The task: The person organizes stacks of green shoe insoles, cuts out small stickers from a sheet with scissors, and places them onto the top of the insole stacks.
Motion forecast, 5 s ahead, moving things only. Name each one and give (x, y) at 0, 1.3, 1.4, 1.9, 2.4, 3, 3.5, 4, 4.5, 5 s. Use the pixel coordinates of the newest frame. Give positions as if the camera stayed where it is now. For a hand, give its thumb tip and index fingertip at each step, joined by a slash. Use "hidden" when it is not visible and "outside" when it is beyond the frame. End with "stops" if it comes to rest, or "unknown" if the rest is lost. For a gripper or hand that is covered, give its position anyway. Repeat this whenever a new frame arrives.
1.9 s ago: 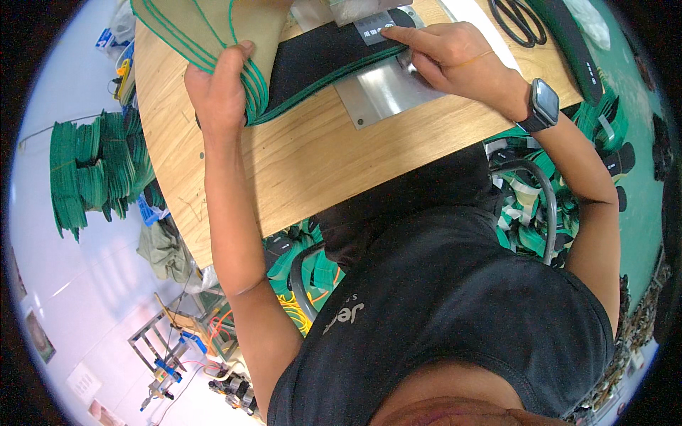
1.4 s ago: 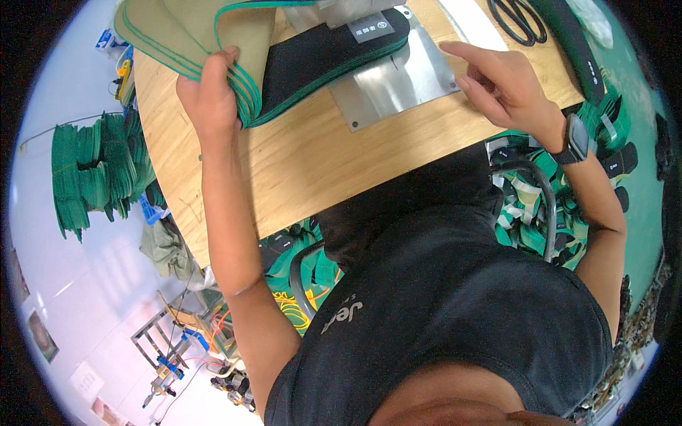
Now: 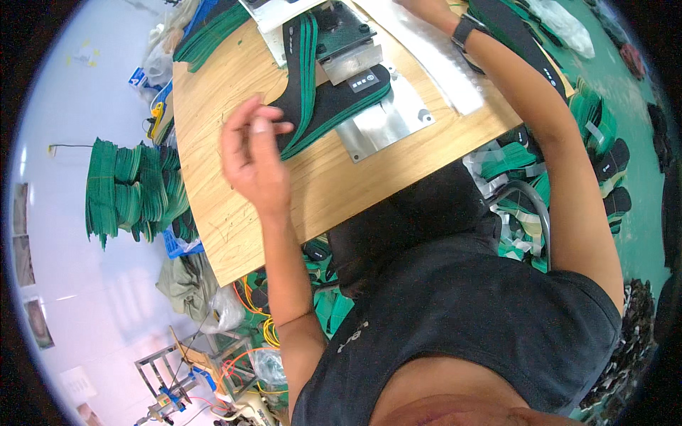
black scissors: hidden (491, 77) (456, 97) (397, 146) (444, 168) (445, 167) (446, 171) (469, 194) (483, 73) (479, 54)
long translucent sticker sheet: (439, 55) (352, 145) (365, 142) (375, 165) (349, 172) (367, 175) (370, 175) (397, 192) (462, 188) (406, 160)
left hand: (254, 119)/(259, 97) (343, 142)/(356, 135) (358, 146)/(373, 141) (362, 138)/(364, 134) (337, 145)/(339, 142) (360, 146)/(362, 143) (363, 150)/(365, 148) (401, 164)/(396, 169) (460, 182)/(458, 174) (387, 137)/(382, 127)
right hand: outside (493, 93)/(482, 93) (459, 120)/(450, 113) (395, 180)/(400, 143) (462, 211)/(449, 187) (464, 214)/(449, 182) (460, 217)/(457, 185) (472, 231)/(481, 202) (486, 73)/(492, 75) (416, 166)/(416, 154)

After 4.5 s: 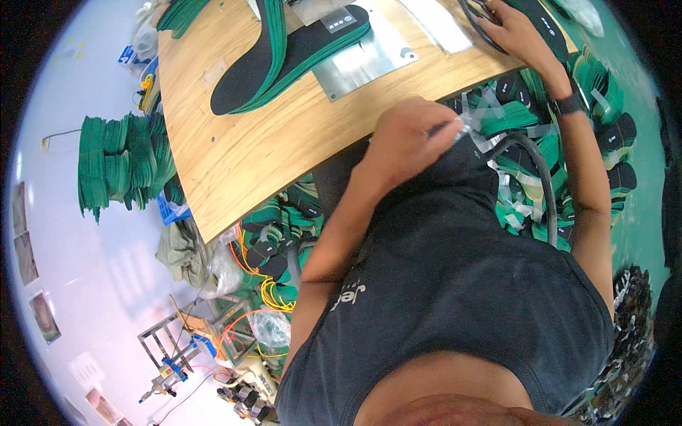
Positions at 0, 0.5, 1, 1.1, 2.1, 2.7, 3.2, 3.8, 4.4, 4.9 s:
stack of green and black insoles: (277, 64) (277, 64) (282, 57) (282, 57) (257, 72) (260, 72) (262, 73) (265, 76) (286, 64) (286, 63)
black scissors: (478, 18) outside stops
long translucent sticker sheet: (453, 130) (386, 94) (390, 71) (391, 71) (377, 73) (377, 74) (379, 74) (381, 74) (379, 76) (384, 72)
left hand: (451, 122)/(449, 115) (363, 69)/(357, 59) (300, 72)/(270, 23) (300, 70)/(269, 22) (232, 61)/(225, 52) (241, 60)/(234, 51) (247, 63)/(243, 54) (250, 64)/(244, 55) (303, 79)/(269, 29) (298, 75)/(266, 31)
right hand: (480, 15)/(488, 20) (399, 101)/(399, 90) (403, 72)/(400, 81) (404, 72)/(401, 82) (365, 35)/(376, 50) (365, 38)/(377, 52) unknown

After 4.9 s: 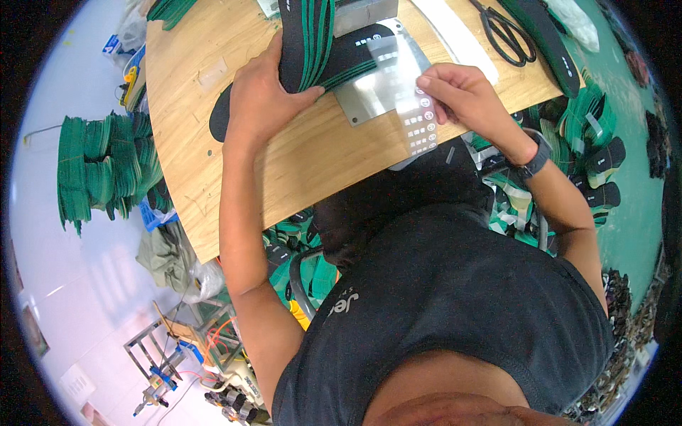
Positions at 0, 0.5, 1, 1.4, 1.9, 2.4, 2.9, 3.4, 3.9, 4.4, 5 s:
stack of green and black insoles: (302, 72) (269, 89) (271, 90) (272, 88) (277, 89) (299, 80) (271, 86) (268, 92) (269, 95) (287, 82) (296, 78)
left hand: (313, 88)/(281, 33) (254, 76)/(243, 60) (252, 77)/(241, 64) (254, 75)/(244, 65) (262, 75)/(252, 64) (312, 91)/(280, 36) (256, 81)/(245, 67) (246, 85)/(233, 74) (253, 85)/(240, 74) (292, 92)/(251, 58) (308, 98)/(272, 44)
right hand: (421, 80)/(422, 95) (389, 49)/(395, 67) (390, 50)/(401, 68) (391, 53)/(404, 70) (389, 55)/(403, 73) (392, 59)/(404, 78) (395, 53)/(404, 70) (386, 58)/(403, 76) (386, 58)/(406, 78) (390, 57)/(406, 79) (422, 55)/(428, 72)

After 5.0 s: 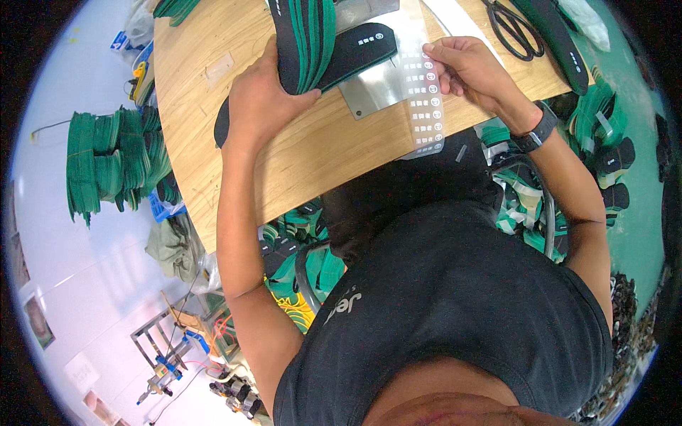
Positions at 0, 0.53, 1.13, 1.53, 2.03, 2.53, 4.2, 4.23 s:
stack of green and black insoles: (300, 72) (297, 70) (264, 91) (264, 92) (266, 91) (266, 87) (252, 128) (243, 123)
long translucent sticker sheet: (422, 88) (423, 84) (404, 95) (404, 95) (405, 97) (402, 95) (464, 103) (464, 103)
left hand: (312, 92)/(276, 39) (296, 79)/(272, 46) (241, 84)/(226, 71) (242, 82)/(229, 72) (243, 83)/(230, 72) (245, 78)/(231, 65) (248, 147)/(222, 114) (242, 147)/(211, 114)
right hand: (426, 48)/(433, 65) (423, 37)/(429, 54) (392, 50)/(406, 66) (392, 52)/(406, 68) (391, 53)/(409, 71) (393, 51)/(409, 69) (554, 7)/(558, 22) (555, 10)/(558, 26)

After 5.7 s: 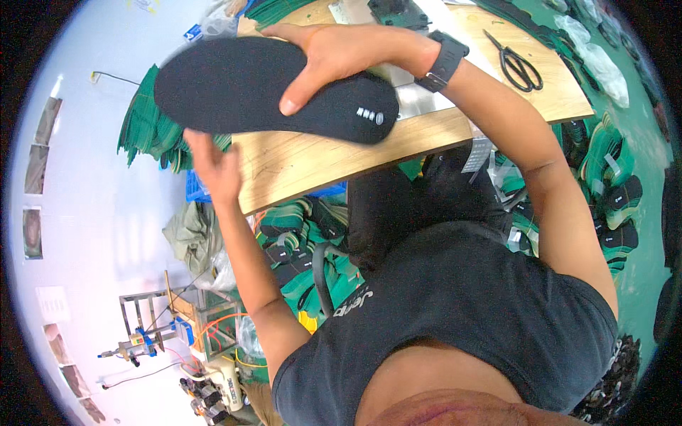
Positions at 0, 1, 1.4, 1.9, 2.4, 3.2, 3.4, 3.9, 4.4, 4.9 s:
stack of green and black insoles: hidden (319, 90) (313, 97) (313, 98) (260, 302) (274, 288) (265, 284) (261, 236) (396, 49) hidden
stack of green and black insoles: (275, 89) (323, 113) (321, 120) (321, 120) (315, 343) (307, 346) (300, 340) (293, 291) (412, 94) (413, 36)
yellow rubber band: hidden hidden hidden hidden (337, 210) (337, 208) (335, 206) (229, 143) (345, 28) (426, 73)
left hand: (233, 141)/(208, 114) (288, 159)/(257, 145) (301, 156)/(243, 120) (306, 153)/(249, 118) (318, 180)/(331, 175) (357, 186)/(356, 178) (354, 175)/(353, 171) (170, 107)/(184, 122) (238, 49)/(261, 40) (374, 156)/(370, 126)
right hand: (289, 112)/(269, 55) (326, 113)/(293, 65) (317, 125)/(282, 79) (319, 132)/(274, 94) (368, 309)/(290, 254) (400, 316)/(292, 274) (383, 312)/(291, 261) (351, 265)/(287, 208) (425, 109)/(424, 27) outside

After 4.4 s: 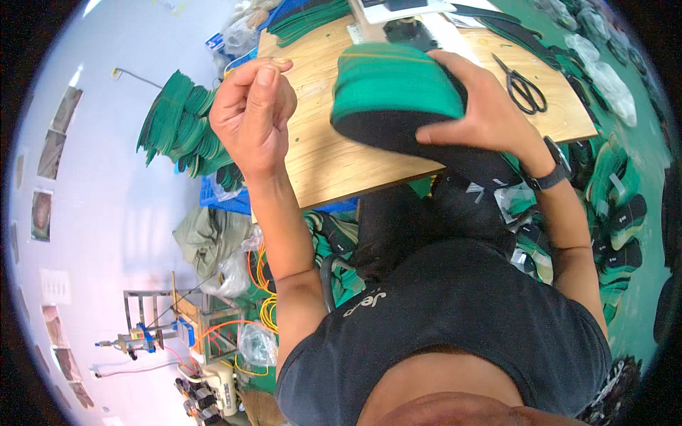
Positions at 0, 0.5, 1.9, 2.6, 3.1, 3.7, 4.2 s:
stack of green and black insoles: (413, 119) (404, 67) hidden hidden hidden hidden hidden
yellow rubber band: (357, 58) (428, 101) hidden hidden hidden hidden hidden
left hand: (264, 72)/(284, 66) (381, 175)/(378, 148) unknown
right hand: (428, 133)/(429, 55) (426, 13)/outside (457, 158)/(433, 128) (463, 168)/(439, 139) (456, 162)/(437, 134) (477, 152)/(460, 127) (472, 170)/(462, 143)

